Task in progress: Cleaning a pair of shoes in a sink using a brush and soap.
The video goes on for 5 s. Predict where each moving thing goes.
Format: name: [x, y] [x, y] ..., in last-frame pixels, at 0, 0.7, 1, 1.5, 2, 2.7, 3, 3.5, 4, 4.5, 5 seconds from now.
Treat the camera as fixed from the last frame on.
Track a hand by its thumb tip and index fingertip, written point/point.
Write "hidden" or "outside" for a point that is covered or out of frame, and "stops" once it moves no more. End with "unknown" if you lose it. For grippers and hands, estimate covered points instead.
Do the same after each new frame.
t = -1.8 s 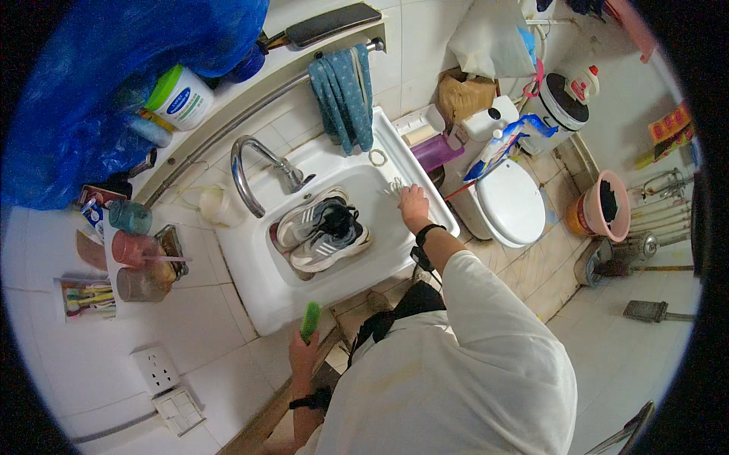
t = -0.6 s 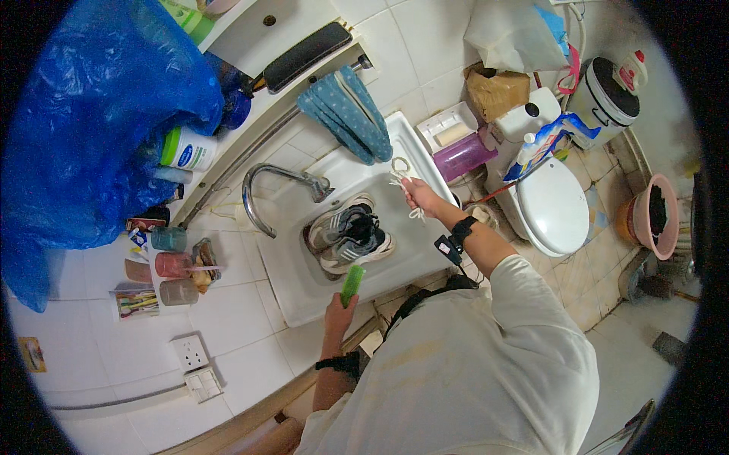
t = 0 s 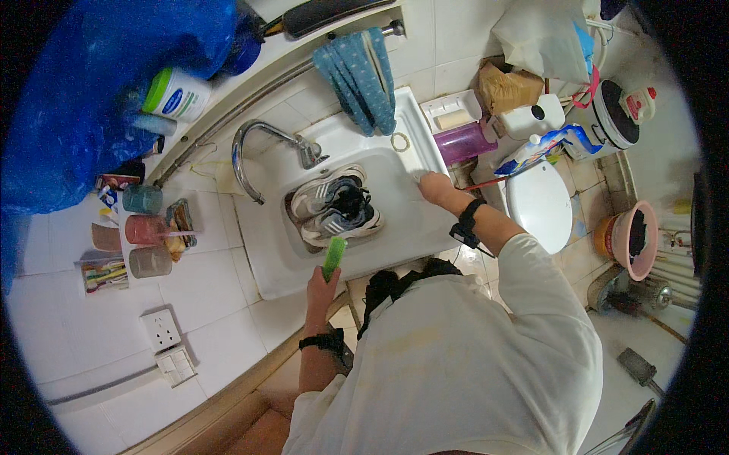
green scrub brush: [334, 258] [306, 251] [301, 248] [283, 242] [262, 217] [255, 225] [260, 232] stops
white shoelaces: [420, 182] [434, 194] [406, 190] [352, 191] [351, 198] [334, 151] [330, 165] [304, 212] [308, 200] [307, 205] [306, 211]
left hand: [339, 270]/[326, 274] [303, 241]/[323, 243] [297, 238]/[319, 236] [289, 241]/[285, 237] [270, 225]/[259, 216] [280, 237]/[271, 229] [292, 244]/[283, 238] [296, 217]/[303, 210] [302, 204]/[305, 195] [310, 199]/[311, 194] [293, 202]/[309, 201]
right hand: [411, 188]/[424, 186] [438, 204]/[445, 204] [408, 203]/[417, 193] [346, 195]/[355, 195] [340, 187]/[350, 199] [328, 160]/[340, 152] [325, 173]/[337, 165] [305, 211]/[294, 218] [317, 187]/[303, 199] [315, 192]/[301, 207] [312, 201]/[301, 213]

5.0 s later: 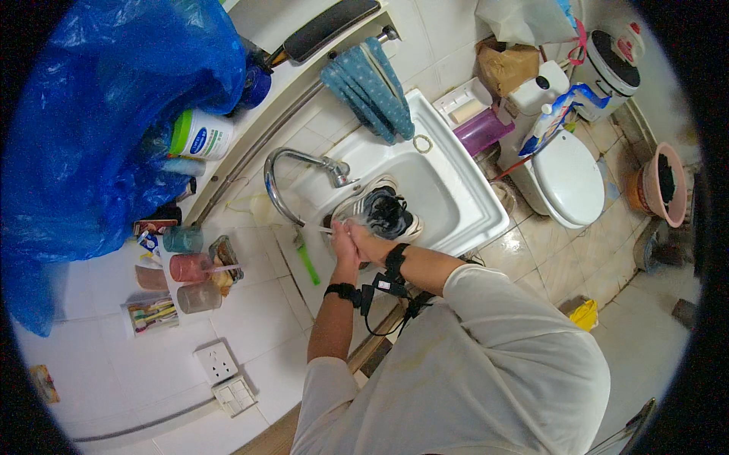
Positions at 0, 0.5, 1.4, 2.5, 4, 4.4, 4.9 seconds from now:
white shoelaces: [350, 226] [350, 232] hidden [353, 236] [359, 229] [370, 220] hidden
left hand: [336, 219]/[352, 216] [336, 226]/[348, 221] [345, 221]/[351, 213] [352, 242]/[340, 229] [354, 237]/[338, 225] [363, 229]/[360, 220] [362, 218]/[359, 212]
right hand: [354, 215]/[346, 229] [349, 225]/[343, 237] [348, 218]/[338, 230] [349, 222]/[341, 225] [363, 211]/[358, 217] [374, 194]/[357, 215] [372, 191]/[349, 211]

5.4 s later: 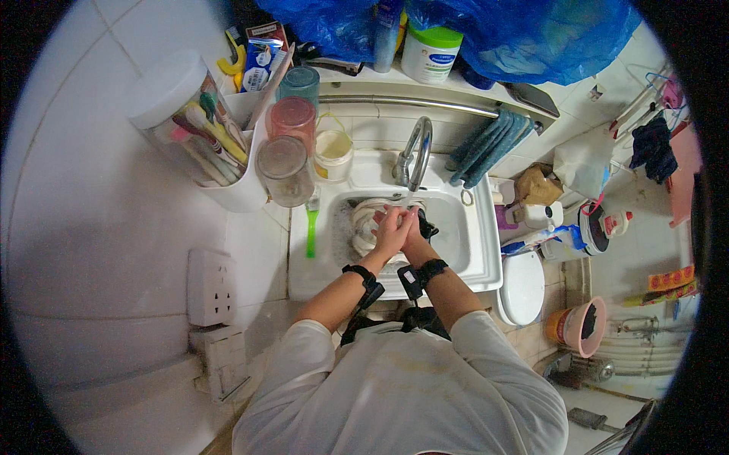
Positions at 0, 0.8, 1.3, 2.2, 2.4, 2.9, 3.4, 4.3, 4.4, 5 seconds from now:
white shoelaces: hidden [399, 213] [390, 220] [405, 203] [408, 196] [437, 193] [458, 216] [491, 253] stops
left hand: [406, 216]/[404, 212] [401, 217]/[395, 197] [385, 222]/[372, 198] [368, 235]/[361, 226] [357, 241]/[349, 234] [385, 266]/[380, 258] [408, 263]/[412, 253] [440, 238]/[445, 221] [448, 240]/[455, 223] [461, 228]/[468, 213]
right hand: [414, 203]/[385, 207] [412, 201]/[387, 199] [404, 203]/[387, 203] [411, 192]/[405, 197] [408, 186]/[403, 190] [443, 187]/[437, 196] [495, 212]/[488, 221] [502, 244]/[493, 251] [501, 247]/[491, 252] [500, 251]/[490, 253]

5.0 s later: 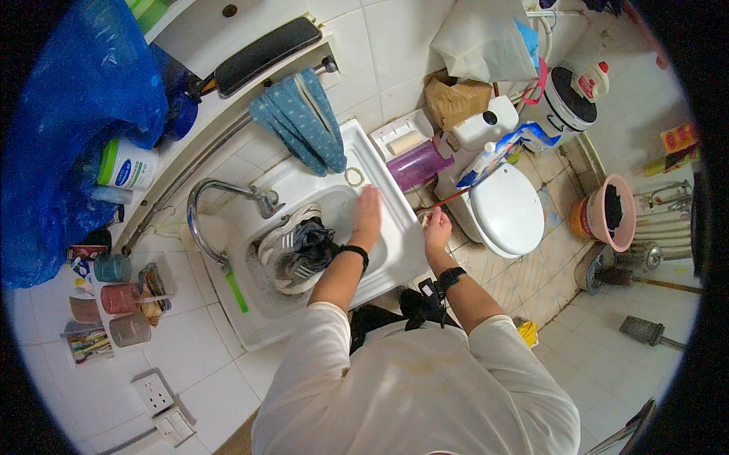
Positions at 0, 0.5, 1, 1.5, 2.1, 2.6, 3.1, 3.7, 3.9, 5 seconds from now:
white shoelaces: [426, 221] [354, 216] hidden hidden hidden hidden hidden [324, 228] [313, 230] [284, 248]
left hand: [375, 209]/[375, 189] [330, 256]/[329, 244] [286, 301]/[282, 297] [281, 298]/[276, 288] [289, 298]/[286, 294] [285, 301]/[283, 299] [283, 306]/[280, 303] [285, 289]/[278, 284] [293, 261]/[282, 252] [263, 242]/[279, 241]
right hand: [438, 209]/[428, 215] [356, 194]/[354, 211] [349, 235]/[358, 233] [356, 237]/[356, 235] [351, 236]/[360, 239] [353, 226]/[361, 227] [350, 221]/[352, 221] [323, 213]/[321, 221] [308, 217]/[303, 223] [281, 224]/[269, 246]

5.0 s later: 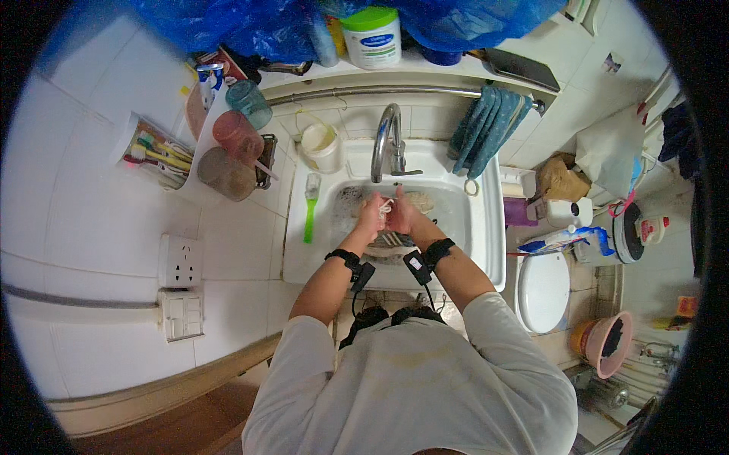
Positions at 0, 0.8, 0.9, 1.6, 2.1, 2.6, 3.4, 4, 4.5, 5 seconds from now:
white shoelaces: [386, 207] [375, 203] [369, 209] [371, 204] hidden hidden hidden hidden hidden [375, 216]
left hand: [373, 190]/[385, 199] [365, 180]/[382, 189] [365, 185]/[381, 191] [361, 190]/[369, 194] [380, 200]/[387, 194] [374, 198]/[381, 194] [378, 204]/[380, 196] [381, 198]/[386, 200] [383, 202]/[380, 207] [365, 197]/[377, 199]
right hand: [396, 185]/[372, 198] [410, 182]/[414, 172] [411, 182]/[415, 176] [384, 192]/[363, 198] [385, 192]/[366, 197] [381, 196]/[363, 200] [386, 194]/[368, 193] [393, 198]/[372, 195] [384, 199]/[370, 201] [388, 193]/[370, 195]

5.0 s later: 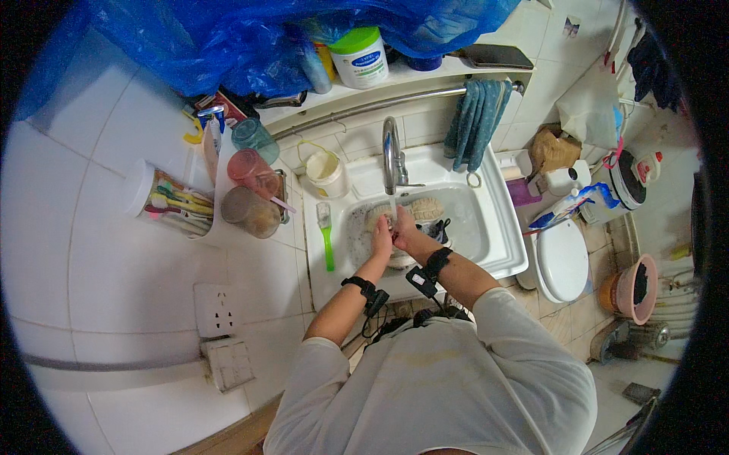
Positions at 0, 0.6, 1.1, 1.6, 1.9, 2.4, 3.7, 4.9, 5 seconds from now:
white shoelaces: [392, 230] [388, 229] [419, 186] [424, 198] hidden hidden hidden hidden hidden
left hand: [379, 214]/[389, 214] [375, 219]/[389, 226] [374, 231]/[384, 236] [373, 234]/[386, 240] [375, 231]/[388, 239] [368, 230]/[380, 241] [377, 301]/[368, 294] [371, 297]/[364, 295] [372, 298]/[364, 295]
right hand: [399, 205]/[382, 212] [395, 210]/[383, 219] [419, 173]/[413, 180] [422, 176]/[422, 193] [418, 177]/[425, 192] [444, 197]/[443, 210] [444, 184]/[449, 191] [441, 160]/[442, 160] [440, 159]/[441, 158]

